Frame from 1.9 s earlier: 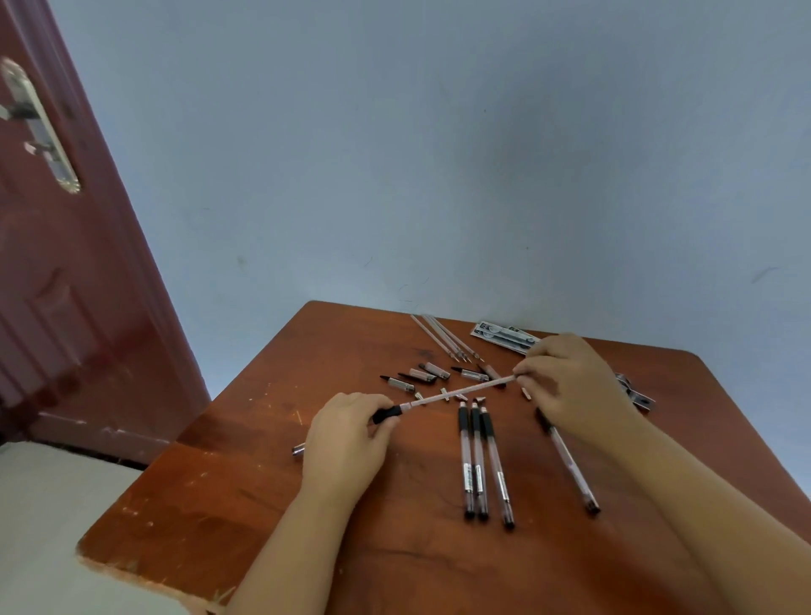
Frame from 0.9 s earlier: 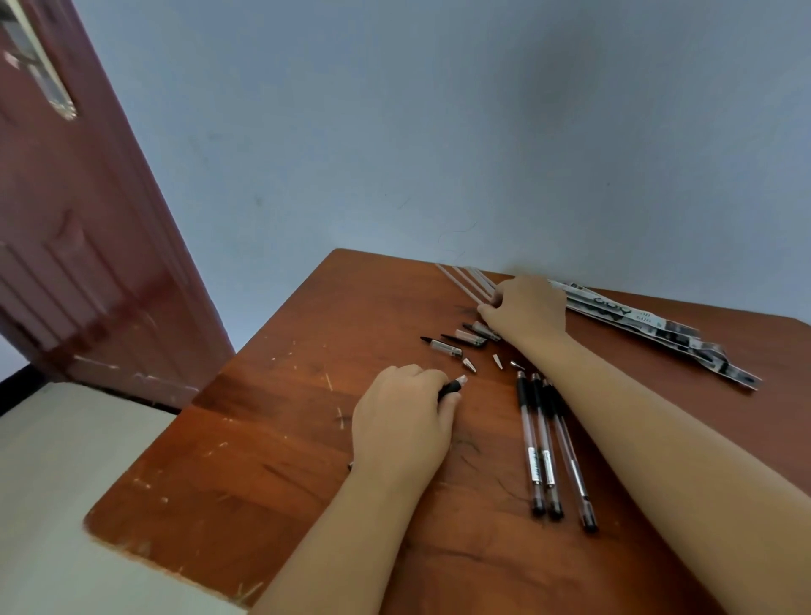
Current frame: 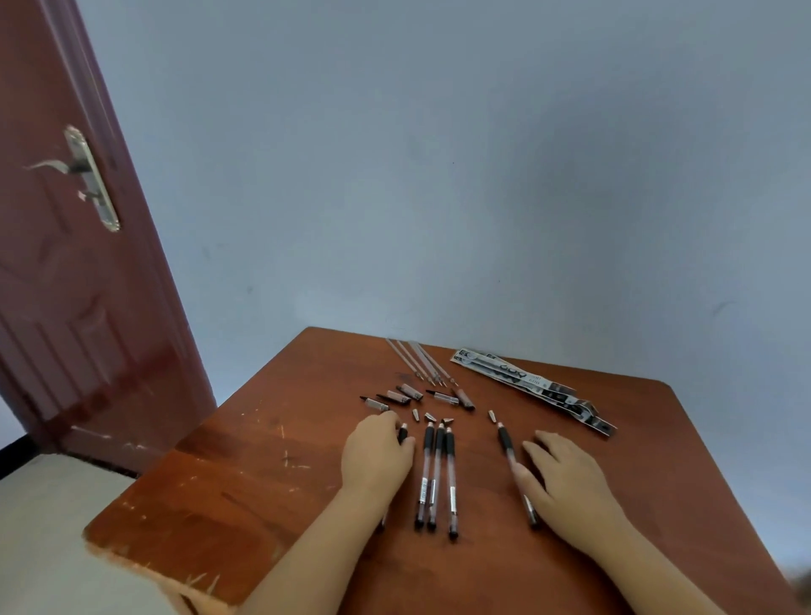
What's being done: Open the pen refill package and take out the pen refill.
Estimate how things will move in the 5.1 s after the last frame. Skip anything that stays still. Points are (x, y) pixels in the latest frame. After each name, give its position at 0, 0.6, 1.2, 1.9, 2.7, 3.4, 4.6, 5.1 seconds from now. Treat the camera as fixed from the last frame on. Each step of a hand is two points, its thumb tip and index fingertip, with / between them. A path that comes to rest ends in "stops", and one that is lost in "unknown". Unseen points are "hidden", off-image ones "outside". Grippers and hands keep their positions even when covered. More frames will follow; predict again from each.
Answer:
clear pen barrel with black grip: (392, 477) (410, 481) stops
black and white refill package: (526, 383) (526, 383) (527, 383) (535, 383) (467, 443) (418, 489) (417, 474) (406, 471)
left hand: (409, 427)/(399, 428) (360, 426)/(338, 404) (360, 426)/(340, 401) (359, 426)/(338, 401) (447, 399)/(462, 395) (465, 466)/(471, 448) (460, 474)/(463, 463) (446, 465)/(448, 453)
right hand: (510, 451)/(514, 427) (514, 444)/(519, 426) (519, 381)/(517, 368) (527, 373)/(524, 375) (483, 462)/(474, 466) (491, 471)/(481, 451) (495, 466)/(481, 455) (500, 469)/(497, 464)

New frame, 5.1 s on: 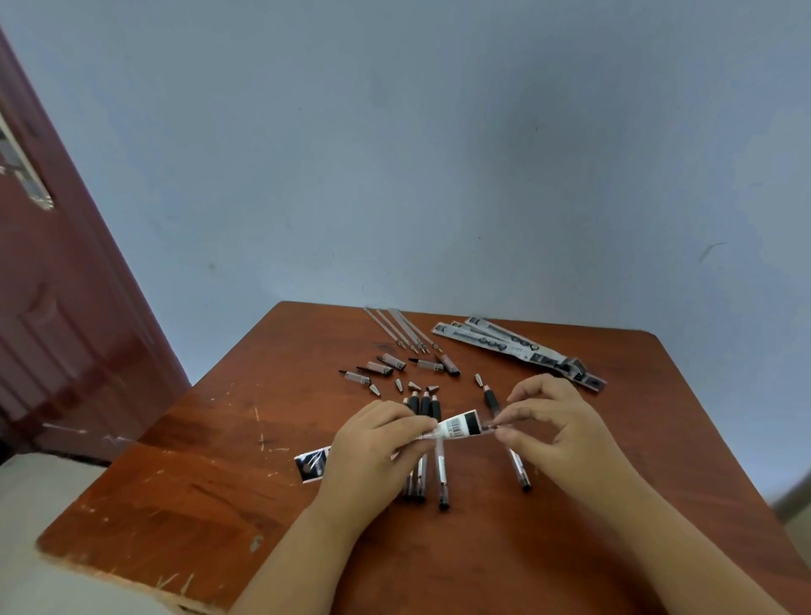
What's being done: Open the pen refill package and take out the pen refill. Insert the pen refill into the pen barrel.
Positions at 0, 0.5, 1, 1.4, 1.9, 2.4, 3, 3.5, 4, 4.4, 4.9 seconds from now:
black and white refill package: (389, 445) (267, 396) (280, 365) stops
black ink pen refill: (424, 439) (454, 364) (392, 380) (397, 383) (381, 423) (369, 410) (356, 411) (360, 416) (432, 358) (420, 366) (412, 361)
clear pen barrel with black grip: (507, 437) (507, 437) (507, 437) (507, 437) (507, 437) (507, 437) (507, 437) (517, 436) (539, 401) (525, 411) (520, 412)
tiny translucent refill tip protector: hidden hidden hidden hidden (443, 424) (523, 367) (507, 367) (496, 367) stops
left hand: (431, 435)/(433, 422) (309, 370)/(303, 353) (299, 350)/(294, 316) (400, 411)/(408, 389) (413, 427)/(420, 410) (394, 404)/(396, 403) (386, 401)/(391, 400) (390, 396)/(390, 395) (436, 353)/(433, 335) (412, 343)/(406, 328) (395, 346)/(394, 333)
right hand: (488, 435)/(484, 430) (502, 382)/(498, 381) (439, 401)/(436, 403) (443, 400)/(437, 397) (436, 430)/(432, 426) (525, 366)/(519, 356) (487, 354)/(490, 346) (486, 412)/(494, 400) (518, 400)/(508, 384) (504, 412)/(494, 394) (505, 421)/(494, 398)

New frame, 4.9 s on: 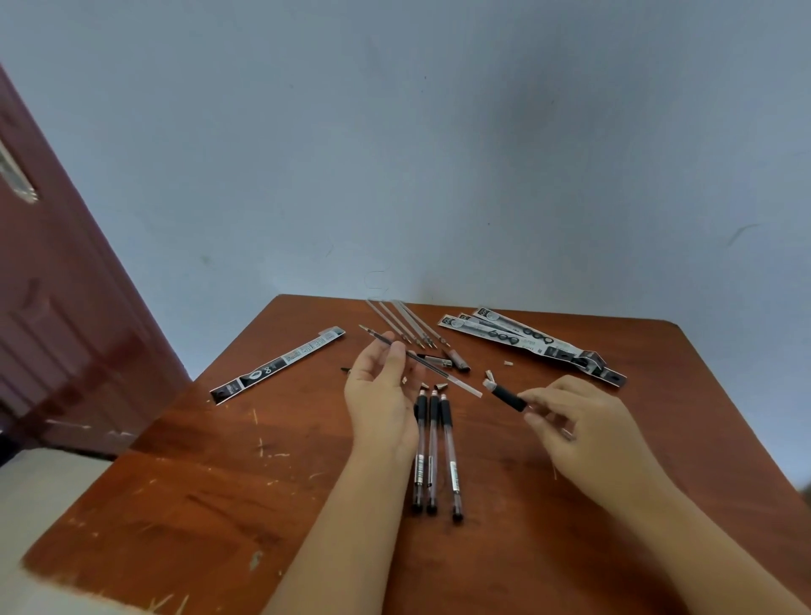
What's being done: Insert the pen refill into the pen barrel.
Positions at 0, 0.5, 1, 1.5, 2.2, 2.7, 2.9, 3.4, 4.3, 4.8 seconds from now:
black ink pen refill: (419, 360) (425, 359) (472, 366) (511, 384) hidden hidden hidden hidden hidden hidden
clear pen barrel with black grip: (539, 416) (537, 417) (541, 403) (535, 397) (389, 370) (407, 387) (430, 398) (459, 409) (469, 416) (469, 413)
small silver pen tip cone: (489, 375) (489, 375) hidden hidden hidden (524, 378) (556, 383) (540, 394) (536, 412) (536, 408)
left hand: (400, 344)/(399, 331) (400, 341)/(399, 334) (457, 353)/(463, 344) (488, 378)/(504, 361) (380, 319)/(394, 309) (441, 353)/(452, 328) (471, 378)/(482, 359) (508, 409)/(516, 391) (507, 417)/(518, 404) (511, 415)/(516, 395)
right hand: (522, 424)/(509, 399) (524, 423)/(510, 400) (531, 406)/(520, 385) (525, 404)/(514, 388) (480, 361)/(491, 352) (508, 377)/(503, 380) (548, 385)/(538, 375) (542, 397)/(533, 396) (536, 398)/(527, 413) (536, 397)/(523, 411)

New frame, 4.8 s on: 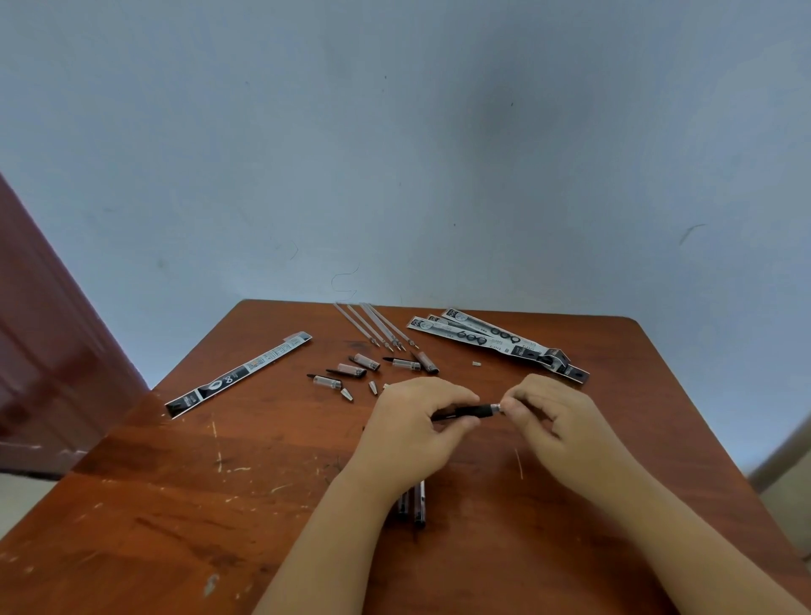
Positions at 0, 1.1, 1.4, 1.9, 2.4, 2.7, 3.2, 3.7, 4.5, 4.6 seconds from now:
clear pen barrel with black grip: (433, 417) (430, 416) (346, 407) (332, 409) (380, 431) (383, 433) (401, 445) (396, 447) (228, 438) (229, 435)
small silver pen tip cone: (501, 408) (499, 407) (410, 367) (392, 370) (449, 410) (451, 413) hidden hidden hidden hidden
clear pen cap with black clip: (426, 361) (426, 361) (426, 361) (436, 358) (474, 416) (482, 411) (469, 431) (466, 433) (269, 385) (271, 383)
left hand: (477, 416)/(482, 396) (476, 418)/(472, 405) (381, 397)/(386, 384) (367, 375)/(371, 354) (418, 423)/(421, 412) (421, 426)/(422, 414) (435, 443)/(434, 429) (434, 445)/(434, 433) (250, 395)/(245, 385) (254, 395)/(243, 388)
right hand: (500, 398)/(488, 412) (489, 396)/(488, 406) (451, 371)/(443, 358) (428, 348)/(435, 344) (471, 419)/(463, 414) (483, 414)/(469, 402) (468, 437)/(456, 420) (460, 440)/(443, 424) (446, 436)/(448, 391) (447, 436)/(448, 391)

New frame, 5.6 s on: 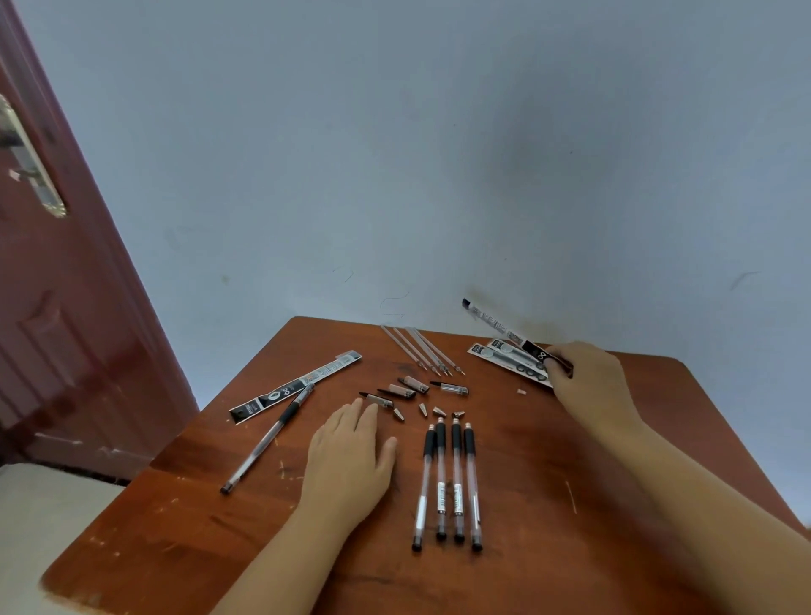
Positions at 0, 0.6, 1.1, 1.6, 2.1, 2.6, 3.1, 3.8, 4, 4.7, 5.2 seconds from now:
black and white refill package: (525, 344) (533, 439) (517, 444) (486, 447) (482, 443) (483, 443) (358, 440) (290, 376) (293, 377) (297, 387) (297, 387)
black ink pen refill: hidden hidden hidden hidden hidden hidden (518, 429) (433, 381) (434, 392) (405, 438) (402, 444)
left hand: (394, 421)/(374, 380) (520, 373)/(506, 352) (560, 433)/(582, 428) (537, 446)/(530, 427) (533, 445)/(530, 437) (527, 449)/(525, 433) (397, 437)/(404, 413) (323, 354)/(320, 354) (329, 359)/(323, 352) (455, 442)/(456, 441) (457, 448)/(461, 449)
right hand: (554, 354)/(543, 351) (561, 430)/(552, 426) (589, 418)/(591, 402) (590, 438)/(583, 448) (569, 437)/(562, 431) (561, 460)/(562, 455) (576, 435)/(581, 434) (486, 397)/(486, 396) (487, 406)/(486, 408) (465, 438)/(464, 445) (467, 440)/(463, 449)

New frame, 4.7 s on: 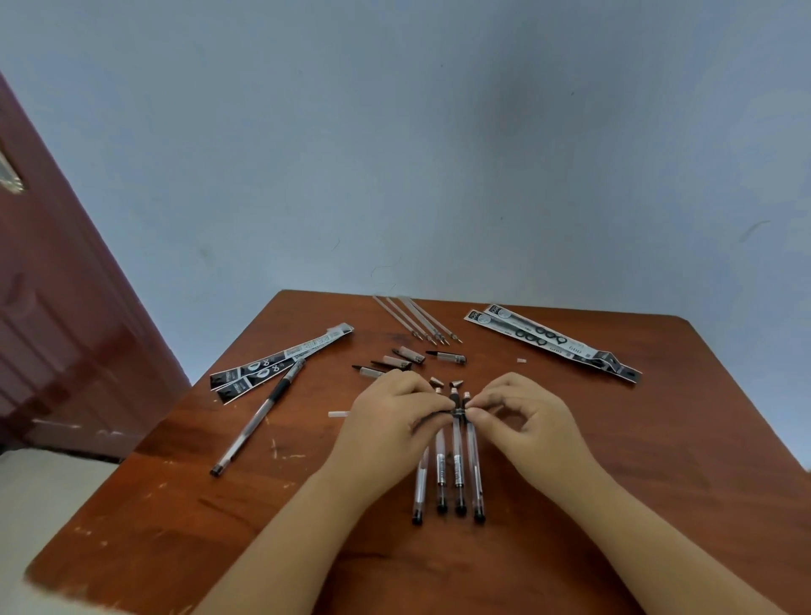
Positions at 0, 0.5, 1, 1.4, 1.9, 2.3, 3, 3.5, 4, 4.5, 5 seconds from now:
black ink pen refill: (399, 412) (397, 419) (360, 406) (358, 406) (357, 398) (366, 387) (451, 367) (423, 356) (421, 356) (519, 385) hidden
clear pen barrel with black grip: (473, 457) (473, 457) (473, 457) (473, 457) (477, 457) (515, 440) (545, 396) (537, 405) (537, 408) (539, 394) (473, 397)
tiny translucent refill tip protector: hidden (465, 417) (519, 361) (521, 353) (528, 348) stops
left hand: (452, 414)/(453, 413) (454, 420)/(458, 421) (407, 382)/(415, 369) (402, 375)/(408, 364) (392, 372)/(396, 356) (391, 381)/(391, 367) (419, 333)/(430, 333) (382, 325)/(394, 333) (380, 326)/(389, 330) (474, 371)/(491, 364) (437, 343)/(456, 337)
right hand: (462, 409)/(462, 417) (464, 412)/(460, 421) (520, 360)/(518, 357) (516, 356)/(518, 348) (454, 403)/(459, 386) (479, 407)/(476, 394) (530, 401)/(520, 381) (528, 410)/(516, 396) (527, 407)/(515, 395) (522, 399)/(514, 384) (527, 391)/(518, 382)

